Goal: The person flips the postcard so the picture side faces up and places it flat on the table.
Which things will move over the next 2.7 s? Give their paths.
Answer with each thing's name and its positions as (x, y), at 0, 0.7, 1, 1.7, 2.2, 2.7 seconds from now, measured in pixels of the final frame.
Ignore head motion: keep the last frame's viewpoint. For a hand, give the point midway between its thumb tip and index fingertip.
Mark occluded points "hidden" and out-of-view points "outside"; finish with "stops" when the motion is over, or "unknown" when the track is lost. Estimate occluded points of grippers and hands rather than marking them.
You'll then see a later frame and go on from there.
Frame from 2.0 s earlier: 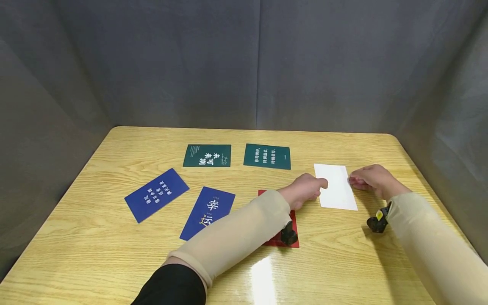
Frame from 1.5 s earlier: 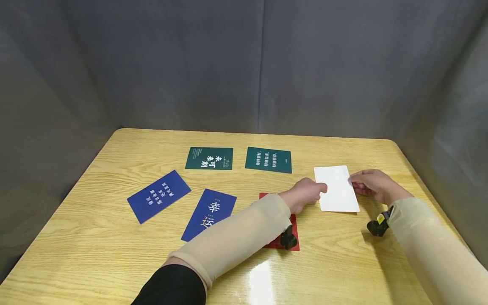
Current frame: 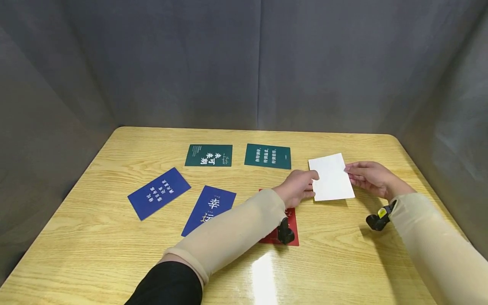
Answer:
white postcard: (331, 177) (331, 170) (330, 169) (333, 159) (327, 167) (328, 175)
left hand: (313, 176) (313, 170) (315, 169) (307, 161) (306, 161) (310, 166)
right hand: (340, 168) (342, 164) (342, 161) (346, 156) (336, 164) (336, 168)

